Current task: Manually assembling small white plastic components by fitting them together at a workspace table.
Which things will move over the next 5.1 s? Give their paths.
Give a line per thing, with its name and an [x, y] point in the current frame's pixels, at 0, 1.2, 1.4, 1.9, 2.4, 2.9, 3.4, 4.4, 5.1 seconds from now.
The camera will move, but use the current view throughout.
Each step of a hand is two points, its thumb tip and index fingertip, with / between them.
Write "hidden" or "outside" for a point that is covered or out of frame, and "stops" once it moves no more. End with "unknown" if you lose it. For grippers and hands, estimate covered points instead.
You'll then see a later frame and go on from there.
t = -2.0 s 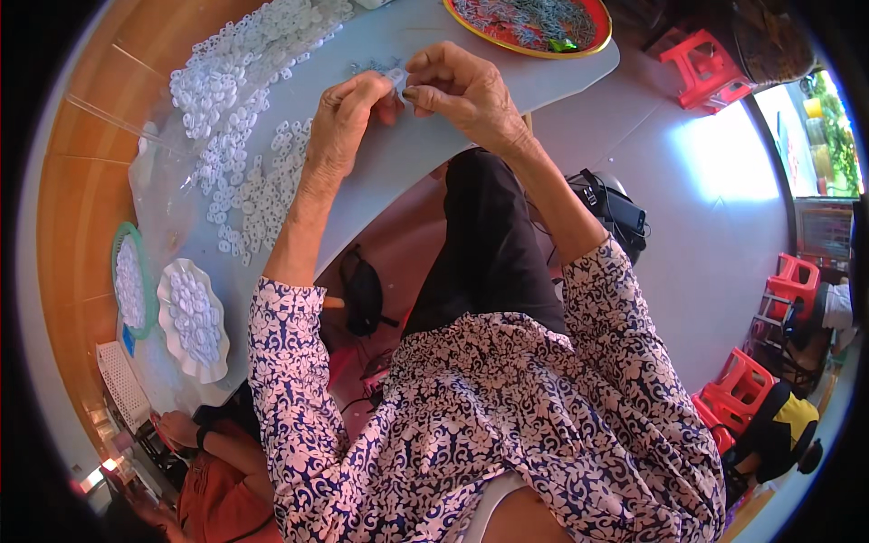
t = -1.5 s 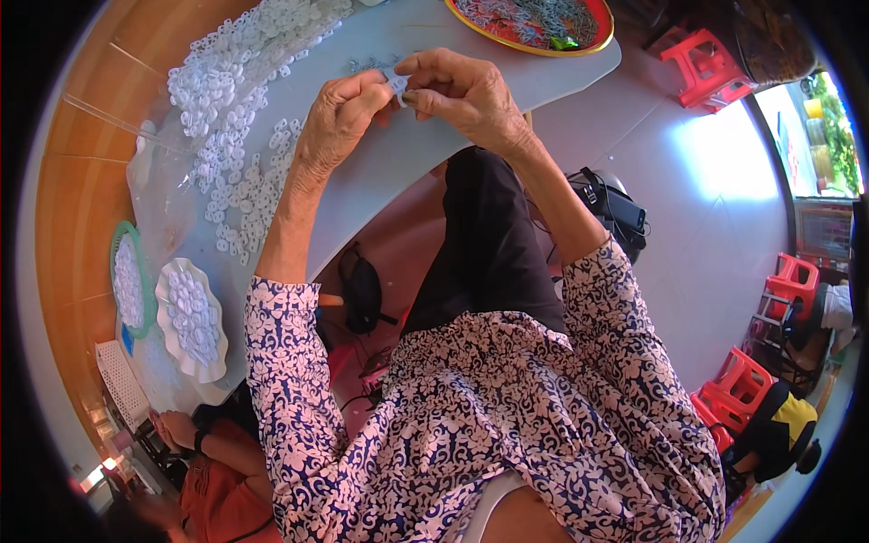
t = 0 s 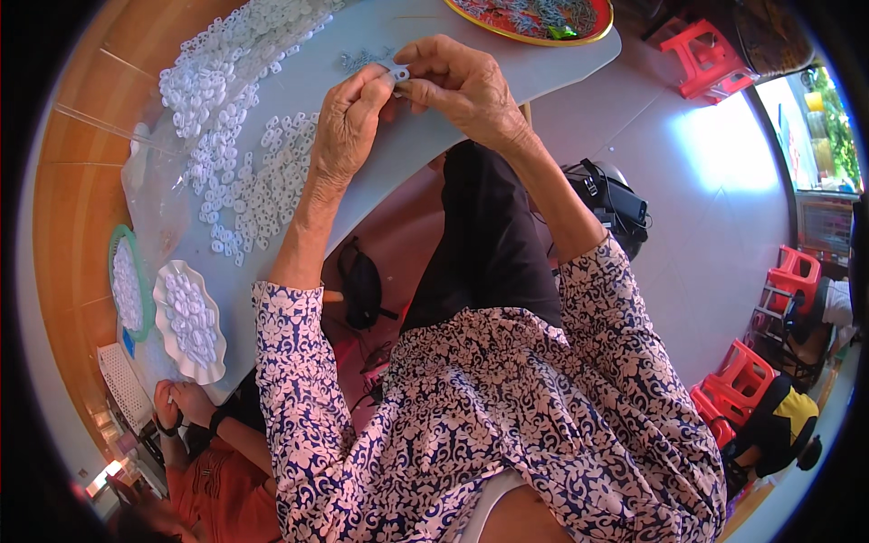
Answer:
left hand: [388, 76]/[389, 92] [382, 68]/[391, 84] [379, 72]/[385, 90] [384, 78]/[388, 90] [388, 78]/[387, 92] [392, 75]/[393, 92] [386, 80]/[392, 89] [458, 98]/[456, 98] [436, 88]/[439, 75]
right hand: [405, 87]/[399, 56] [400, 89]/[393, 59] [395, 97]/[395, 64] [392, 95]/[397, 72] [396, 92]/[399, 74] [414, 74]/[400, 60] [403, 76]/[405, 75] [254, 84]/[236, 92] [248, 133]/[246, 126]

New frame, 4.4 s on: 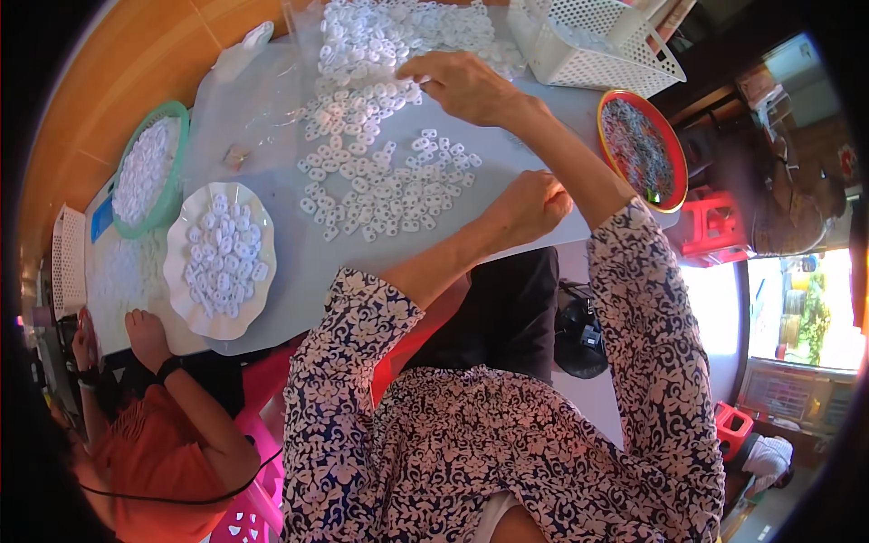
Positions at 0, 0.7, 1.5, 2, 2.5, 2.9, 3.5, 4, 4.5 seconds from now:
white oval plastic cover: hidden [395, 118] hidden hidden [453, 132] stops
left hand: [568, 203]/[563, 201] [570, 193]/[575, 184] [560, 194]/[555, 195] [550, 196]/[558, 195] [553, 190]/[550, 194] [532, 154]/[534, 166] [532, 168]/[529, 177] [548, 199]/[543, 197] [545, 187]/[543, 191]
right hand: [426, 82]/[403, 73] [397, 119]/[394, 111] [454, 116]/[458, 113] [429, 133]/[427, 119] [473, 109]/[467, 104] [535, 138]/[530, 136] [546, 168]/[541, 168] [540, 135]/[538, 130] [544, 136]/[544, 129]

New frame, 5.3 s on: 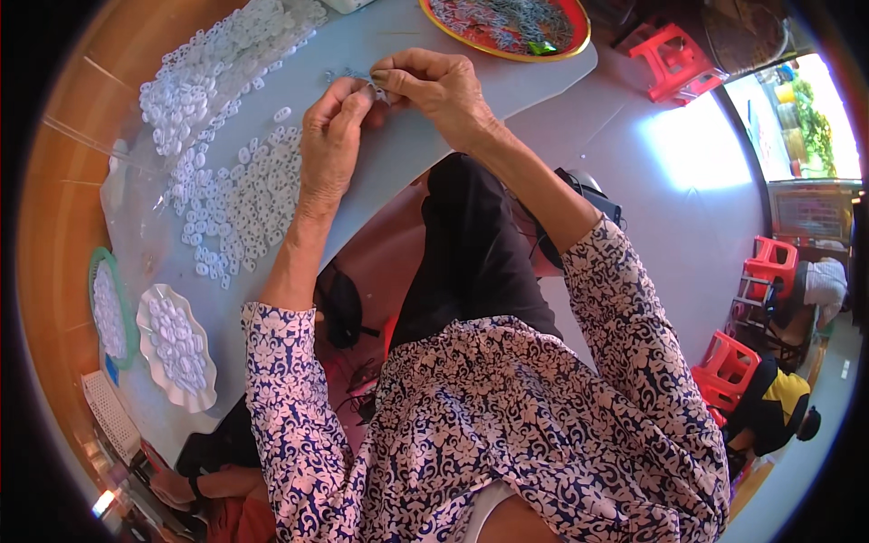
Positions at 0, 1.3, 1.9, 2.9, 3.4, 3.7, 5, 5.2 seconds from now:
white oval plastic cover: [282, 114] [282, 114] [282, 114] [282, 114] [282, 114] hidden [367, 102] [368, 102]
small white plastic insert with metal pins: [377, 92] [382, 95] [385, 96] [388, 91] [384, 96] [390, 92] [381, 115] [379, 113]
left hand: [363, 89]/[376, 99] [373, 95]/[384, 105] [382, 101]/[386, 103] [378, 99]/[391, 97] [369, 97]/[371, 93] [285, 105]/[282, 106] [352, 102]/[359, 97] [358, 99]/[362, 93]
right hand: [381, 73]/[373, 73] [394, 85]/[388, 78] [388, 85]/[394, 91] [393, 87]/[390, 91] [393, 91]/[392, 91] [400, 93]/[390, 92] [389, 112]/[377, 87] [387, 111]/[373, 85]

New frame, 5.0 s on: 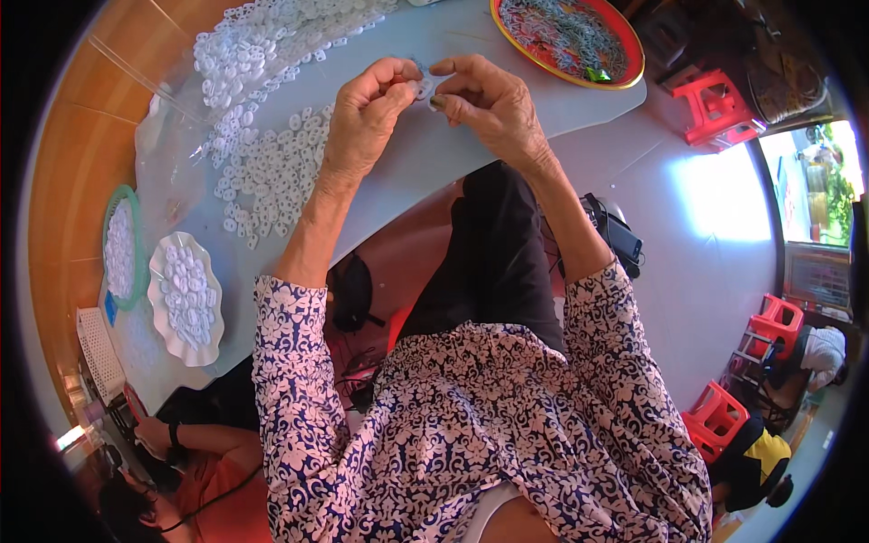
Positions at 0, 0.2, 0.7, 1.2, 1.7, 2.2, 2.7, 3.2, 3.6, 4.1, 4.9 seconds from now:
left hand: [409, 86]/[417, 82] [417, 83]/[421, 78] [423, 77]/[421, 89] [414, 71]/[413, 86] [421, 76]/[418, 90] [413, 77]/[414, 92] [406, 83]/[410, 91] [417, 83]/[415, 91] [419, 81]/[419, 90] [430, 96]/[426, 111] [442, 110]/[439, 123]
right hand: [444, 102]/[436, 76] [442, 101]/[433, 72] [440, 88]/[435, 70] [439, 92]/[431, 67] [441, 92]/[434, 65] [429, 99]/[427, 71] [423, 107]/[421, 82] [424, 105]/[437, 88] [439, 91]/[436, 83] [446, 88]/[437, 84] outside

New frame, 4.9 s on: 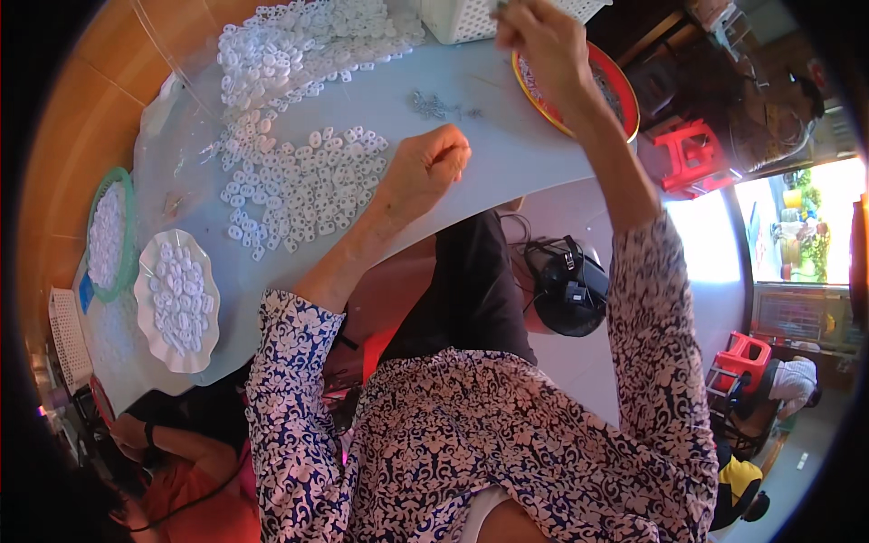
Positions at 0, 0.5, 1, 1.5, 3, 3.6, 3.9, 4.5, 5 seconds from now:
small white plastic insert: hidden hidden hidden hidden [435, 119] [462, 130] [460, 130] [456, 131] [465, 132]
left hand: [466, 151]/[460, 162] [475, 154]/[470, 164] [475, 154]/[467, 163] [460, 151]/[459, 148] [430, 120]/[436, 120] [457, 127]/[463, 130] [453, 126]/[461, 131] [454, 129]/[460, 133] [462, 128]/[468, 138]
right hand: [509, 14]/[499, 23] [461, 95]/[460, 89] [460, 97]/[460, 94] [467, 126]/[468, 115] [481, 122]/[476, 114] [479, 122]/[474, 118] [479, 127]/[472, 114] [477, 133]/[472, 113] [475, 124]/[469, 120]

